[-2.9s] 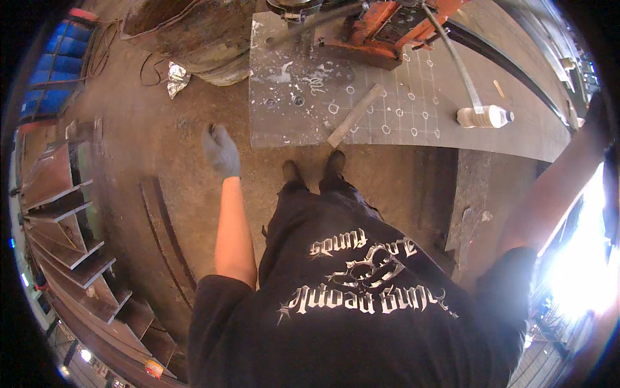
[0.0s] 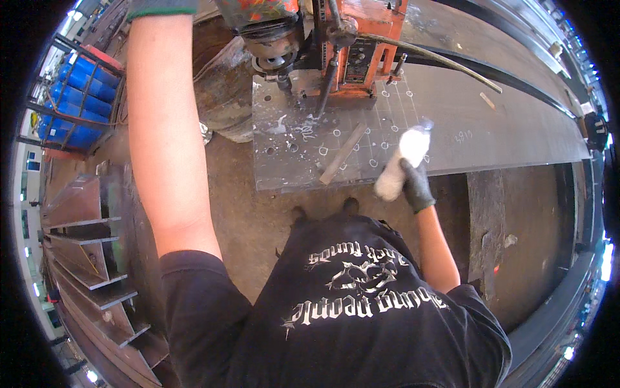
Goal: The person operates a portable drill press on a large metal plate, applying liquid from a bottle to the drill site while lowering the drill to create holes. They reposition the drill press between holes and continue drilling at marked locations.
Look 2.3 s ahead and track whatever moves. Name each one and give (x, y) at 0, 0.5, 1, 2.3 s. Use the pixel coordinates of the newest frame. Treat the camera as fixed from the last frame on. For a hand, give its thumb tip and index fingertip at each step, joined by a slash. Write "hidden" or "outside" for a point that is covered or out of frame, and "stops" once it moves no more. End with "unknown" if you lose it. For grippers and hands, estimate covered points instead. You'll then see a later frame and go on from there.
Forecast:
plastic bottle of white coolant: (404, 161) (309, 196) (305, 193) (331, 185)
three-spoke metal drill feed handle: hidden hidden (298, 41) (354, 35)
right hand: (401, 160)/(399, 151) (305, 190)/(315, 179) (301, 189)/(312, 173) (322, 178)/(325, 170)

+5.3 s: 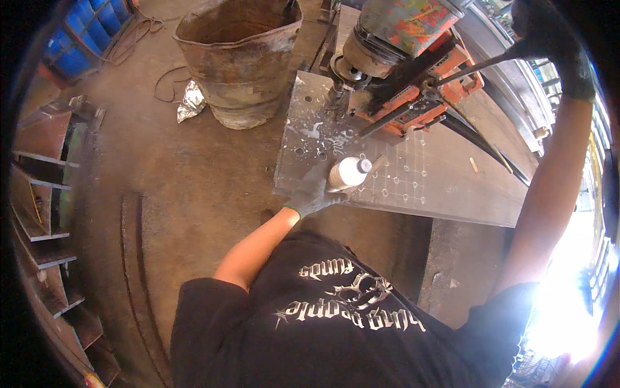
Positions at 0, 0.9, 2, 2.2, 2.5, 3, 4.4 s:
plastic bottle of white coolant: (347, 175) (328, 174) (326, 176) (327, 177) (325, 180) stops
left hand: (336, 163)/(343, 160) (336, 168)/(343, 173) (333, 170)/(338, 177) (335, 172)/(339, 172) (332, 173)/(334, 182) (331, 173)/(333, 183) (327, 173)/(330, 186)

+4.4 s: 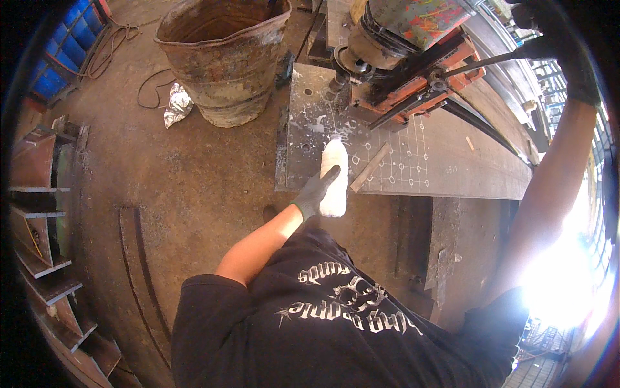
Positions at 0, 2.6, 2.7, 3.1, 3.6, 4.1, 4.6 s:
plastic bottle of white coolant: (334, 177) (419, 170) (421, 168) (421, 174) (472, 190) (472, 190) (395, 172)
three-spoke metal drill feed handle: (438, 80) hidden hidden (490, 110) (489, 110) (494, 105) (507, 120)
left hand: (337, 167)/(338, 179) (415, 185)/(413, 158) (416, 181)/(414, 157) (410, 173)/(407, 159) (417, 24)/outside (556, 44)/(524, 9) (565, 61)/(542, 41)

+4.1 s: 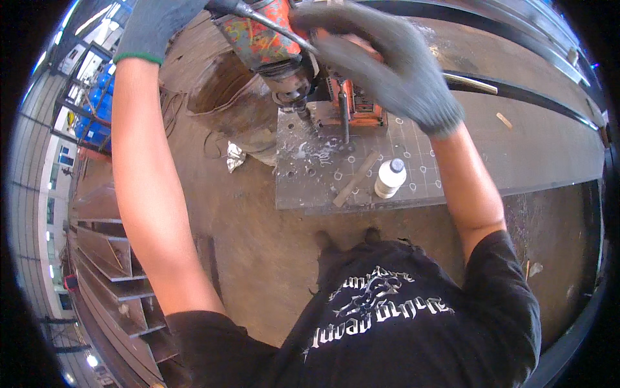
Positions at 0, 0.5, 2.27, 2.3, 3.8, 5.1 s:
plastic bottle of white coolant: (390, 178) (393, 180) (341, 206) stops
three-spoke metal drill feed handle: (338, 62) (356, 64) (347, 69) (347, 68) (290, 85) (291, 83)
right hand: (331, 56)/(312, 18) (387, 197)/(400, 165) (331, 205)/(335, 196) stops

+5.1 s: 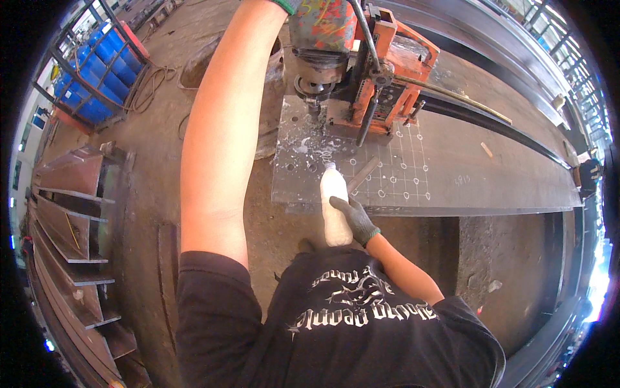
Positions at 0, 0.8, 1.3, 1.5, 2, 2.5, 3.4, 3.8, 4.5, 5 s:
plastic bottle of white coolant: (335, 206) (334, 204) (334, 206) (335, 203) (319, 179) (340, 201) (353, 197) (350, 201) stops
three-spoke metal drill feed handle: (383, 75) (384, 75) (388, 73) (418, 78) (374, 69) (397, 75) (393, 76) (391, 76) (392, 77) (386, 75)
right hand: (332, 199)/(331, 195) (332, 199)/(330, 196) (331, 199)/(329, 197) (331, 198)/(328, 195) (307, 187)/(305, 165) (332, 197)/(331, 185) (348, 191)/(342, 187) (347, 193)/(340, 195) stops

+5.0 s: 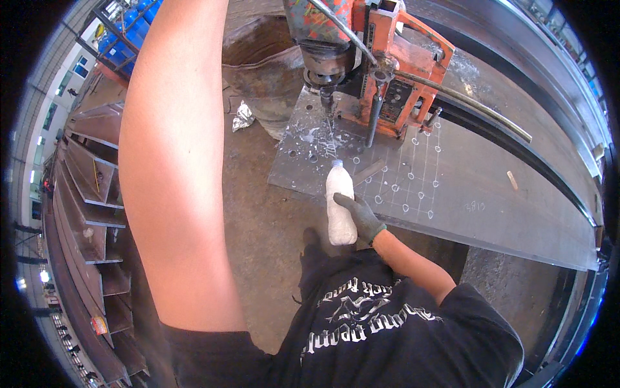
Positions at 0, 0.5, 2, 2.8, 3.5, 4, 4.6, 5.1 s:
plastic bottle of white coolant: (340, 204) (340, 205) (341, 205) (340, 201) (340, 204) (339, 206) (356, 184) (365, 189)
right hand: (337, 195)/(335, 194) (337, 195)/(335, 197) (337, 196)/(336, 195) (335, 197)/(335, 191) (336, 196)/(334, 196) (334, 196)/(334, 197) (340, 196)/(364, 170) (350, 198)/(373, 169)

